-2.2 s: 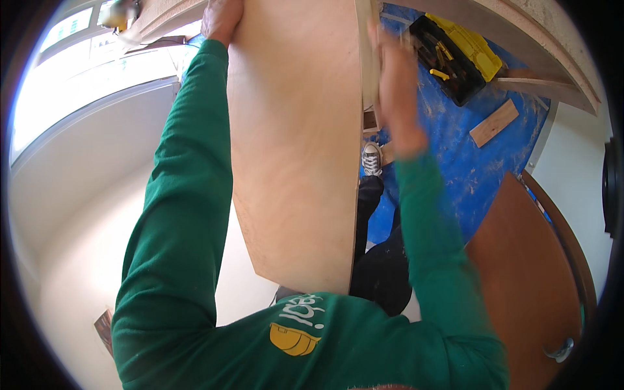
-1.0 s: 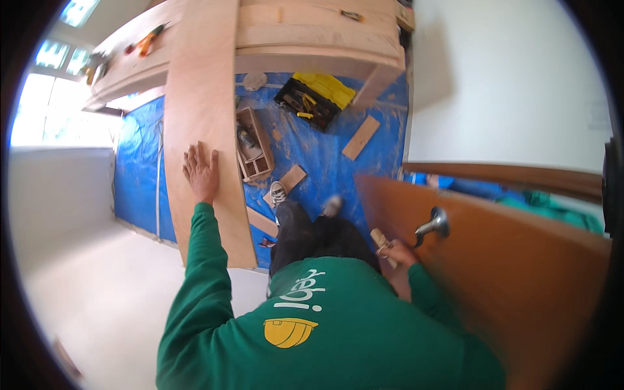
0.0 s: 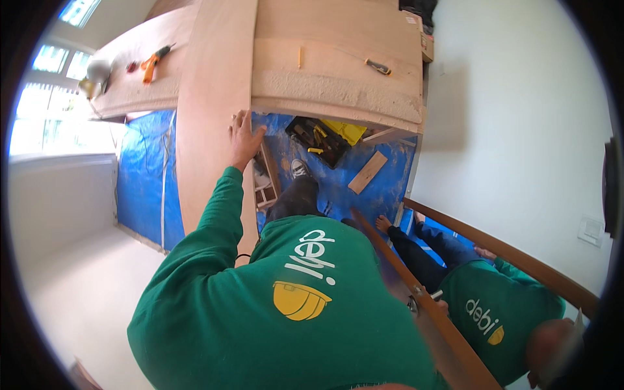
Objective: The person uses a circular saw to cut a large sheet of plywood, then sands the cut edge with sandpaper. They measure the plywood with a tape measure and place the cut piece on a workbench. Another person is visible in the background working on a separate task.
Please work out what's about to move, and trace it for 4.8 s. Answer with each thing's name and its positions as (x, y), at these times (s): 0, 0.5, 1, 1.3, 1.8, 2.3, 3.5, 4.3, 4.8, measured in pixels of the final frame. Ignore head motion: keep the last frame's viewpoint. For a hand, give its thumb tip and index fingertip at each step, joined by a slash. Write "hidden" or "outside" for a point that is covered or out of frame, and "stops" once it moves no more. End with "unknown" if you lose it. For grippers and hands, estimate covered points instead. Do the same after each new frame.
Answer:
wooden hand plane: (391, 245) (406, 190) (420, 115) (386, 85) (356, 65) (360, 72) (369, 75) (369, 75) (361, 70)
long plywood board: (216, 97) (211, 87) (206, 119) (237, 114) stops
left hand: (264, 129)/(249, 110) (252, 130)/(240, 110) (256, 188)/(231, 183) (318, 199)/(301, 192) (312, 233)/(314, 234) (287, 225)/(291, 221) (311, 209)/(312, 209) (298, 150)/(297, 149) (338, 202)/(339, 200)
right hand: (371, 244)/(375, 246) (377, 222)/(381, 227) (416, 120)/(418, 119) (394, 96)/(395, 87) (368, 72)/(369, 58) (368, 74)/(370, 64) (390, 103)/(403, 89) (410, 100)/(418, 84) (370, 86)/(372, 77)

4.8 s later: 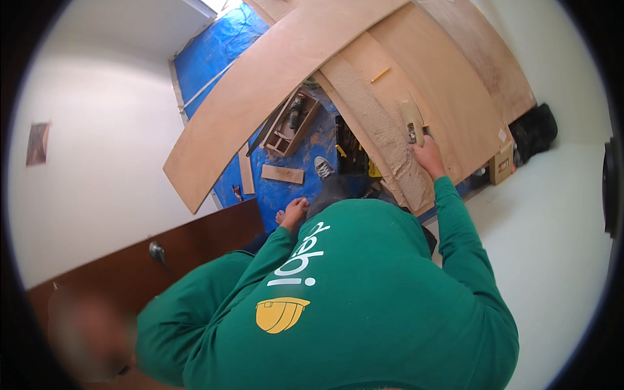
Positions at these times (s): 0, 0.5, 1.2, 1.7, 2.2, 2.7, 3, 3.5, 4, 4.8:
wooden hand plane: (411, 124) (457, 130) stops
long plywood board: (273, 63) (273, 63) (273, 63) (273, 63) (273, 63) (273, 63) (273, 63) (273, 63) (260, 71) (280, 61)
left hand: (306, 198)/(309, 198) (289, 218)/(283, 218) (385, 146)/(374, 137) (390, 172)/(388, 171) (387, 159)/(383, 153) (398, 193)/(399, 188) (296, 202)/(301, 199) (192, 206)/(202, 210) (206, 196)/(216, 191) (262, 119)/(260, 113)
right hand: (411, 144)/(422, 141) (455, 140)/(465, 141) (426, 185)/(446, 183) (426, 179)/(444, 171) (468, 209)/(464, 211) (460, 202)/(460, 204) (460, 187)/(456, 192) (409, 228)/(413, 230) (399, 212)/(406, 212) (388, 180)/(392, 180)

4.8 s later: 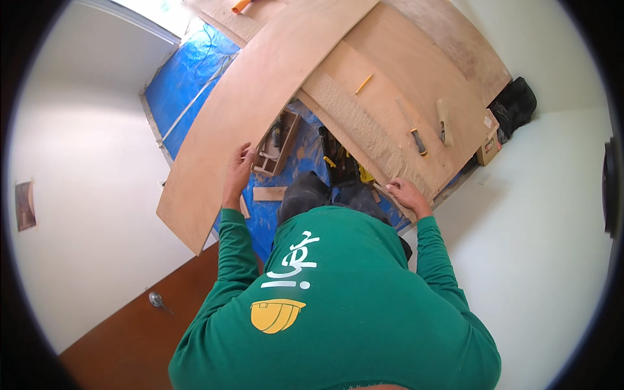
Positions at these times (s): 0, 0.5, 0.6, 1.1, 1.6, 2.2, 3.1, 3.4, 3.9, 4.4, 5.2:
long plywood board: (261, 86) (290, 56) (293, 51) (296, 41) (281, 55) (254, 58) (279, 31) stops
screwdriver with black and yellow handle: (415, 136) (415, 136) (415, 136) (415, 136) (415, 136) (415, 136) (415, 135) (426, 153) (410, 215) (412, 211) (413, 204)
left hand: (254, 150)/(249, 143) (213, 103)/(200, 100) (216, 97)/(209, 101) (220, 93)/(217, 111) (195, 135)/(195, 151) (168, 104)/(168, 113) (324, 140)/(334, 120) (345, 132)/(345, 102) (427, 149)/(434, 127) (397, 184)/(405, 178) (403, 186)/(404, 182)
right hand: (387, 187)/(390, 186) (382, 189)/(386, 191) (367, 187)/(371, 190) (326, 134)/(330, 140) (318, 70)/(329, 77) (304, 154)/(317, 155) (414, 149)/(428, 147) (424, 164)/(429, 168) (406, 224)/(406, 227) (409, 221)/(412, 223) (411, 213)/(412, 220)

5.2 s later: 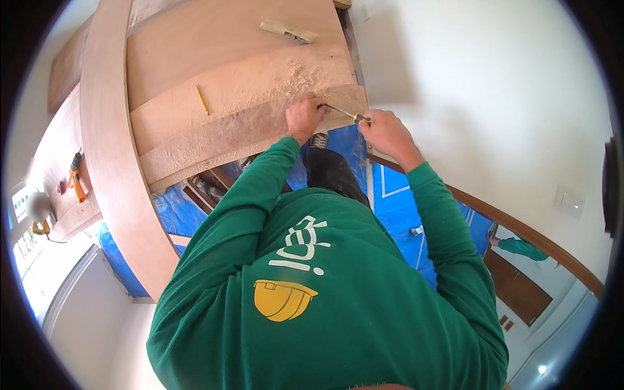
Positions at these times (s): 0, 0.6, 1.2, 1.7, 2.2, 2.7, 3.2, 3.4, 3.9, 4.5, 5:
screwdriver with black and yellow handle: (356, 117) hidden hidden (332, 105) hidden hidden hidden hidden hidden (329, 107) (339, 107)
left hand: (329, 109)/(325, 105) (326, 106)/(324, 99) (324, 105)/(324, 105) (325, 105)/(325, 104) (319, 104)/(323, 101) (317, 102)/(319, 102) (316, 103)/(319, 100) (315, 103)/(318, 101) (315, 105)/(318, 103) (319, 107)/(323, 103) (325, 109)/(326, 105)
right hand: (363, 123)/(369, 124) (336, 102)/(339, 99) (338, 112)/(342, 109) (343, 106)/(346, 112) (332, 110)/(334, 108) (340, 113)/(342, 110) (327, 105)/(329, 104) (330, 104)/(332, 107) (330, 109)/(334, 109) (340, 108)/(337, 110) (351, 120)/(355, 123)

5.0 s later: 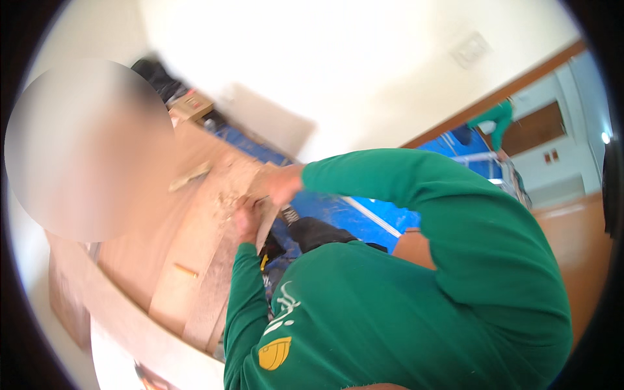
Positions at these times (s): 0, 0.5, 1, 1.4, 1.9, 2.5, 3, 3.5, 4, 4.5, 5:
screwdriver with black and yellow handle: (261, 198) (272, 190) (202, 222) (212, 228) (212, 228) (212, 228) (212, 228) hidden hidden hidden hidden
red tape measure with yellow blade: hidden hidden outside outside outside (205, 378) (396, 247) (472, 253) (475, 201) (478, 174) (487, 161)
left hand: (260, 203)/(258, 199) (259, 203)/(255, 196) (189, 376)/(179, 379) outside outside (202, 383)/(199, 370) (381, 248)/(379, 249) (438, 172)/(434, 175) (472, 196)/(466, 190) (460, 178)/(458, 178) (462, 162)/(458, 161)
right hand: (277, 196)/(282, 195) (276, 187)/(281, 183) (213, 217)/(200, 210) (181, 309)/(166, 296) (190, 316)/(171, 299) (193, 340)/(194, 334) (388, 245)/(377, 241) (442, 264)/(438, 271) (469, 203)/(464, 202) (496, 192)/(493, 192) (507, 206)/(505, 204)

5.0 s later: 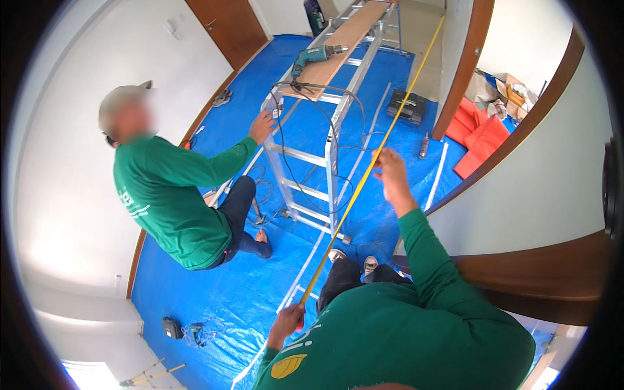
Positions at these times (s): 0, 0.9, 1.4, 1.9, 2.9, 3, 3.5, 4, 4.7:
red tape measure with yellow blade: (297, 320) (235, 289) (297, 185) (296, 156) (280, 144) (281, 147) (275, 158) (260, 161) (259, 159)
left hand: (303, 311)/(302, 313) (255, 291)/(257, 300) (291, 198)/(296, 210) (293, 158)/(293, 170) (285, 131)/(287, 145) (286, 136)/(286, 149) (277, 145)/(278, 158) (263, 147)/(263, 159) (262, 147)/(261, 158)
right hand: (380, 151)/(374, 154) (377, 85)/(373, 93) (338, 52)/(339, 59) (346, 34)/(347, 39) (363, 42)/(361, 44) (364, 43)/(361, 45) (368, 63)/(366, 66) (384, 69)/(382, 72) (394, 76)/(391, 78)

